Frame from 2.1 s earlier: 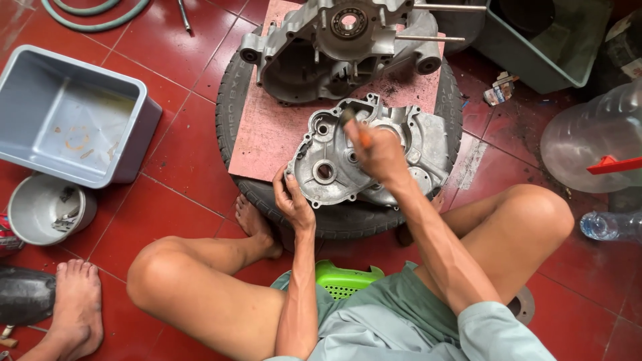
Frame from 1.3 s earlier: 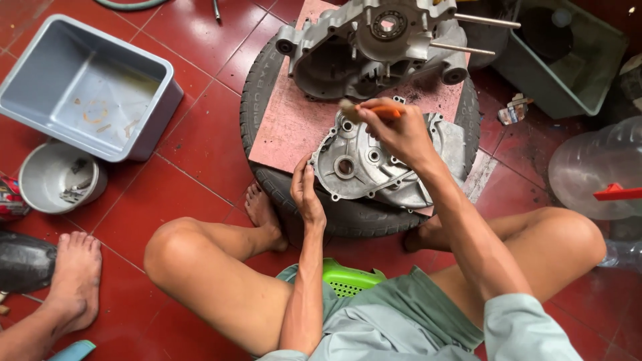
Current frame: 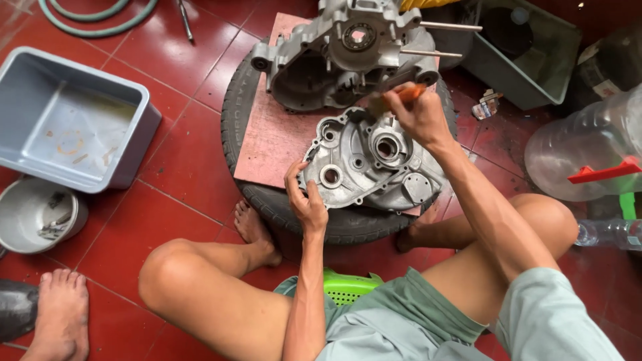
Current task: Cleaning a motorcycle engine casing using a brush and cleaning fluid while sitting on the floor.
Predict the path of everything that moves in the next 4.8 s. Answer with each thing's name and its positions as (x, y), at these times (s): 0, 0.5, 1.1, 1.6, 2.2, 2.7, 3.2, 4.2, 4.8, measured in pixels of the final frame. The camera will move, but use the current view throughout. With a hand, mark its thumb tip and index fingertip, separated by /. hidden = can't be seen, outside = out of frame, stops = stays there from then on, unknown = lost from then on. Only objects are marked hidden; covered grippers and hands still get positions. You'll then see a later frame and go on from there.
orange-handled brush: (398, 96) (407, 109) (394, 124) (402, 138) (377, 151) (351, 179) (328, 190) (343, 109) (403, 86)
left hand: (313, 181)/(309, 163) (313, 182)/(308, 165) (314, 174)/(289, 158) (309, 177)/(302, 168) (297, 177)/(299, 166) (290, 181)/(293, 165) (284, 179)/(291, 165) (311, 181)/(289, 160) (313, 190)/(297, 160)
right hand: (385, 96)/(389, 102) (400, 115)/(397, 115) (381, 131)/(379, 134) (393, 148)/(401, 156) (373, 164)/(381, 167) (336, 186)/(339, 195) (319, 202)/(322, 205) (326, 112)/(323, 106) (396, 82)/(388, 87)

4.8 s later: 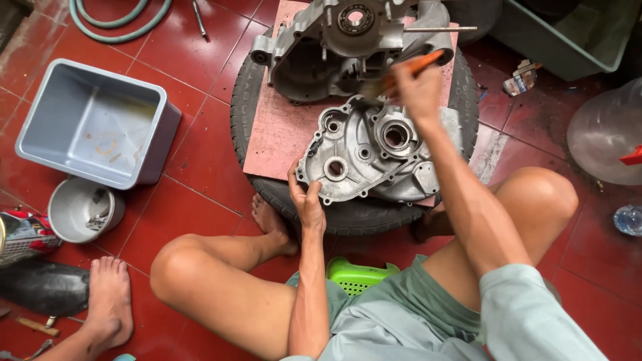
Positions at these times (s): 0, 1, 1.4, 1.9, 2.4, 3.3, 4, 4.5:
orange-handled brush: (403, 72) (398, 123) (404, 150) (429, 137) (436, 123) (445, 112) (442, 117) (415, 114)
flat silver engine casing half: (378, 151) (375, 148) (379, 150) (368, 153) (373, 153) (377, 152) (364, 157) (335, 156)
left hand: (319, 186)/(301, 157) (338, 183)/(288, 179) (375, 176)/(375, 156) (414, 176)/(394, 145) (402, 166)/(396, 142) (309, 160)/(303, 152) (292, 159)/(291, 161) (258, 163)/(256, 170)
right hand: (396, 68)/(388, 74) (391, 134)/(385, 129) (396, 164)/(395, 163) (412, 147)/(419, 153) (424, 135)/(422, 122) (434, 119)/(438, 113) (426, 130)/(429, 124) (401, 128)/(403, 122)

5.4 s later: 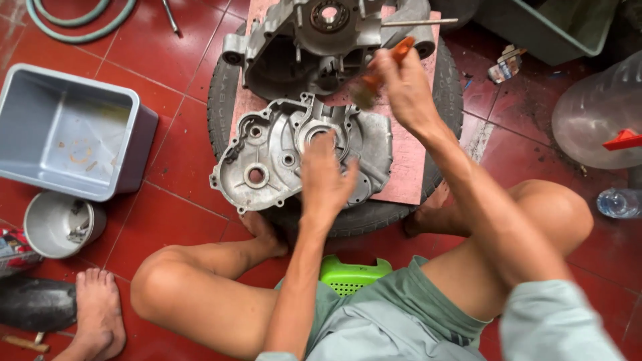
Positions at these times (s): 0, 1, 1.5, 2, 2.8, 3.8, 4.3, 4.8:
orange-handled brush: (381, 72) (355, 116) (371, 104) (378, 108) (373, 110) (370, 136) (381, 109) (363, 101)
left hand: (351, 159)/(332, 132) (344, 150)/(341, 148) (343, 151)/(339, 152) (342, 151)/(338, 146) (338, 154)/(339, 146) stops
right hand: (381, 55)/(377, 62) (348, 113)/(358, 131) (366, 102)/(363, 111) (373, 99)/(373, 126) (362, 107)/(361, 123) (361, 134)/(367, 155) (374, 120)/(369, 107) (359, 97)/(360, 99)

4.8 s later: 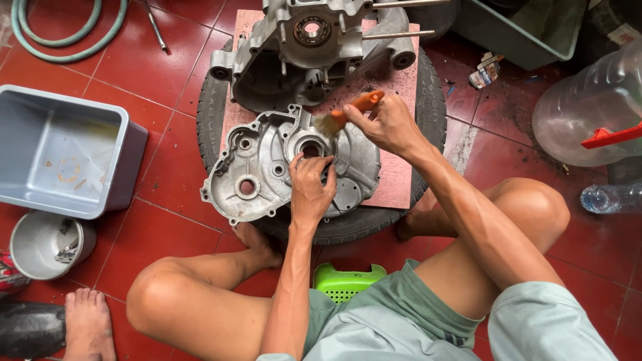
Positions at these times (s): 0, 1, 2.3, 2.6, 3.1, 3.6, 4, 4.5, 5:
orange-handled brush: (348, 112) (352, 100) (345, 106) (357, 104) (369, 105) (360, 121) (362, 119) (362, 120) (357, 143)
right hand: (344, 109)/(345, 110) (345, 101)/(343, 97) (344, 107)/(341, 103) (349, 104)/(347, 101) (364, 103)/(362, 104) (353, 118)/(355, 134) (357, 114)/(357, 128) (358, 114)/(355, 127) (354, 136)/(351, 146)

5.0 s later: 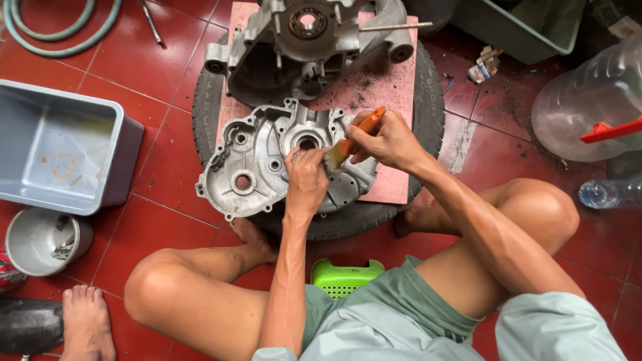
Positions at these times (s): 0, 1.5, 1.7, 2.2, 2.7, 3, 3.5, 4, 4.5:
orange-handled brush: (354, 138) (359, 172) (361, 154) (350, 157) (361, 145) (368, 153) (391, 145) (367, 124) (355, 118)
left hand: (319, 162)/(330, 151) (314, 164)/(331, 150) (315, 161)/(332, 149) (311, 164)/(330, 148) (321, 160)/(331, 150) (336, 163)/(327, 150) stops
right hand: (351, 132)/(348, 142) (349, 177)/(367, 195) (347, 158)/(360, 181) (342, 159)/(348, 173) (362, 160)/(372, 161) (355, 167)/(383, 181) (375, 158)/(388, 167) (356, 125)/(357, 132) (347, 110)/(346, 124)

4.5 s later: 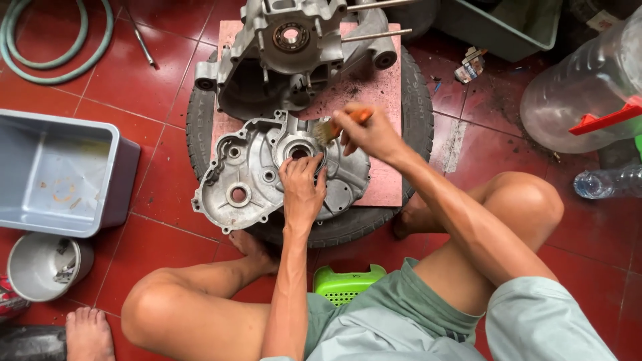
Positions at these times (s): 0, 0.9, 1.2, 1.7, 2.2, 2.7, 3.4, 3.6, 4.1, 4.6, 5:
orange-handled brush: (342, 123) (373, 100) (367, 105) (370, 108) (383, 103) (357, 134) (417, 166) (377, 156) (390, 170) (375, 186) (358, 190)
left hand: (324, 167)/(323, 153) (328, 167)/(337, 140) (330, 169)/(338, 146) (349, 172)/(337, 148) (346, 175)/(336, 149) (336, 171)/(313, 134) (321, 171)/(316, 142) (321, 174)/(320, 143) (321, 181)/(323, 147) (319, 178)/(325, 146) (324, 178)/(331, 153)
right hand: (333, 116)/(333, 130) (363, 94)/(361, 108) (351, 99)/(352, 106) (369, 106)/(363, 115) (373, 97)/(371, 107) (350, 132)/(344, 136) (413, 159)/(411, 157) (369, 149)/(365, 147) (390, 161)/(384, 157) (375, 181)/(367, 183) (358, 182)/(353, 181)

